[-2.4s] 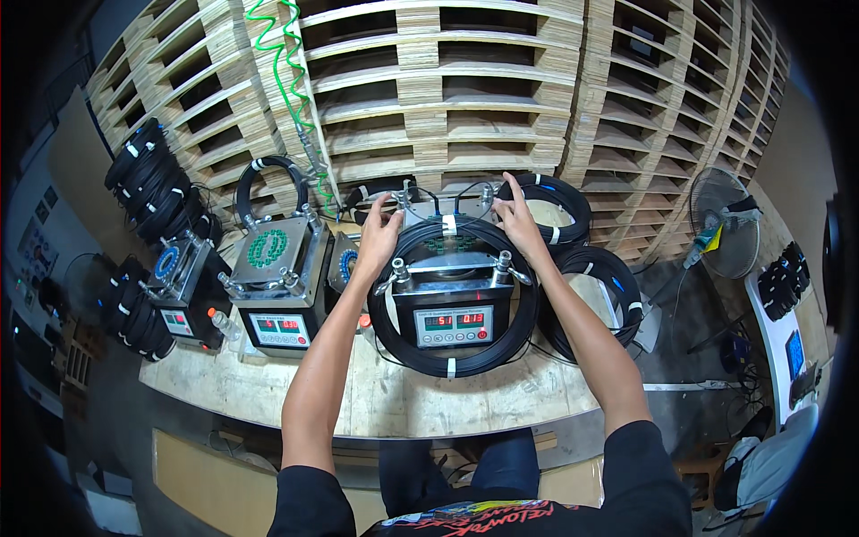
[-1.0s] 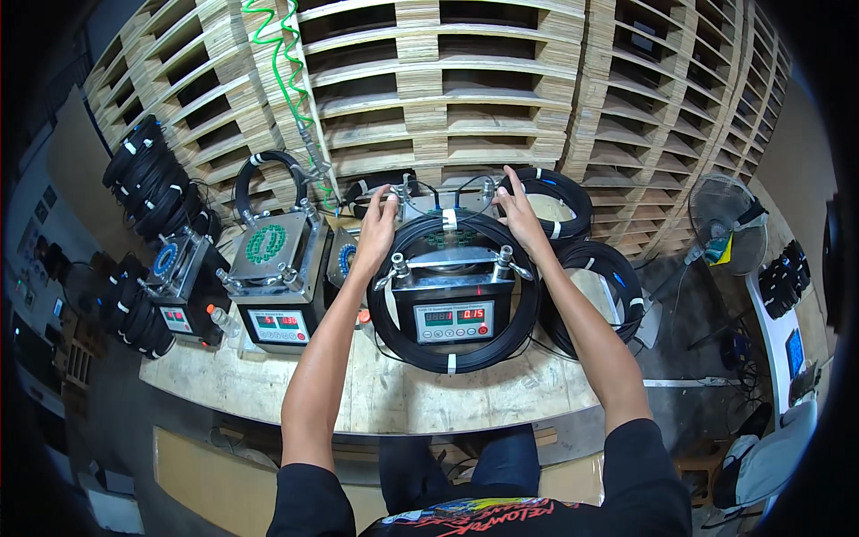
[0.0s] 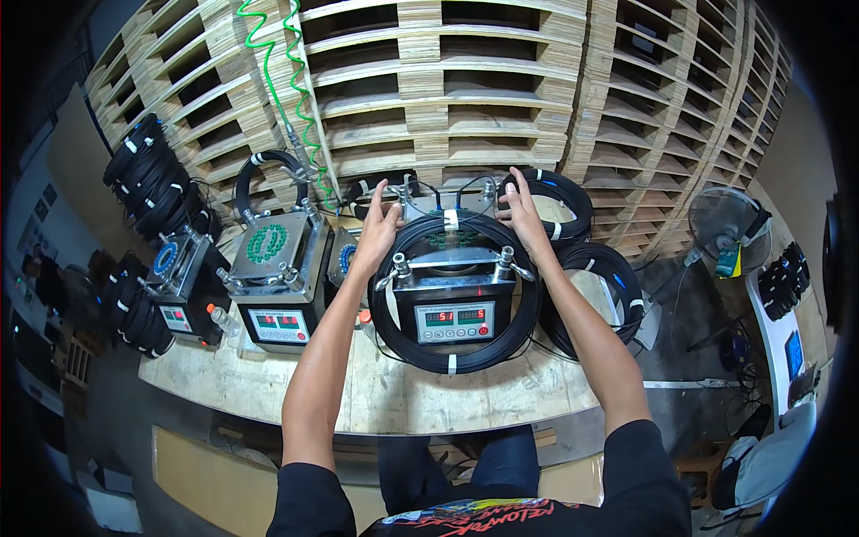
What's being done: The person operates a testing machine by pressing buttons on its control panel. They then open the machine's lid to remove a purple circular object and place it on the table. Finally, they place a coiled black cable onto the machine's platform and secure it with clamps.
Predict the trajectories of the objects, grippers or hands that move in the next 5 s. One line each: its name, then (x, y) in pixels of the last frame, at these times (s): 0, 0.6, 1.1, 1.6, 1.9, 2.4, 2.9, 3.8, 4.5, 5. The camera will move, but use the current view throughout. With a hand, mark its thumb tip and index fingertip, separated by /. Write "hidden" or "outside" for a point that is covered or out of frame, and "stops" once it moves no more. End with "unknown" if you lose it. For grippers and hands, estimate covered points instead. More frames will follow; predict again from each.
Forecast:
right hand: (509, 185)/(511, 169) (511, 184)/(509, 172) (508, 184)/(507, 170) (508, 184)/(510, 171) (505, 185)/(506, 171) (493, 198)/(503, 172) (503, 206)/(500, 176) (490, 190)/(502, 176) (494, 192)/(501, 178) (500, 191)/(500, 178)

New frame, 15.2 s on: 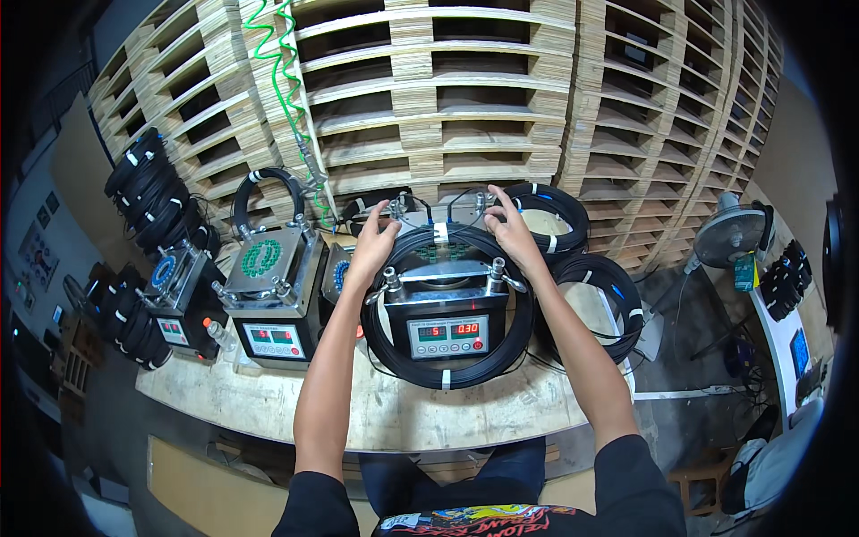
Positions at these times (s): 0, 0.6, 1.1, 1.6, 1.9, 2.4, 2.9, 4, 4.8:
left hand: (398, 224)/(387, 204) (393, 222)/(389, 206) (385, 222)/(387, 215) (386, 226)/(390, 218) (386, 228)/(391, 220) (392, 224)/(391, 215) (383, 202)/(397, 207) (367, 240)/(366, 242) (421, 296)/(408, 290)
right hand: (486, 217)/(490, 187) (493, 218)/(492, 192) (482, 189)/(491, 209) (496, 194)/(491, 189) (485, 192)/(499, 174) (474, 203)/(467, 177) (479, 245)/(487, 224) (482, 243)/(490, 227) (506, 237)/(506, 222)

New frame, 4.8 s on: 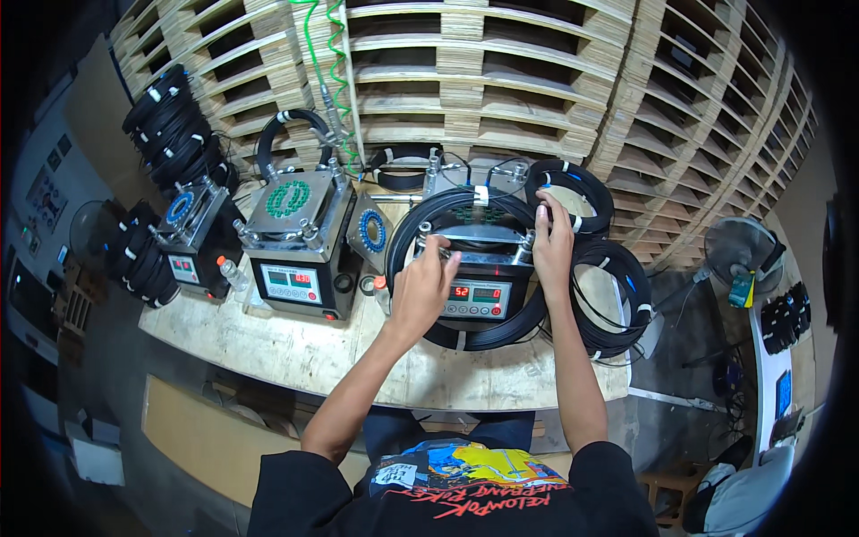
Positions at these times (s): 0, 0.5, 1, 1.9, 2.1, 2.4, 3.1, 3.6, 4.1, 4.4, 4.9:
left hand: (451, 255)/(438, 247) (428, 247)/(404, 212) (444, 252)/(409, 210) (442, 254)/(407, 213) (444, 252)/(410, 212) (426, 217)/(411, 200) (459, 183)/(459, 175) (455, 155)/(449, 154) (391, 238)/(402, 233) (407, 261)/(407, 240) (398, 242)/(397, 221)
right hand: (540, 210)/(542, 196) (541, 256)/(550, 244) (495, 266)/(505, 247) (489, 192)/(484, 178) (485, 185)/(481, 171) (492, 157)/(496, 151) (556, 169)/(551, 172) (563, 169)/(549, 172) (566, 236)/(552, 230) (535, 273)/(554, 243) (549, 258)/(566, 222)

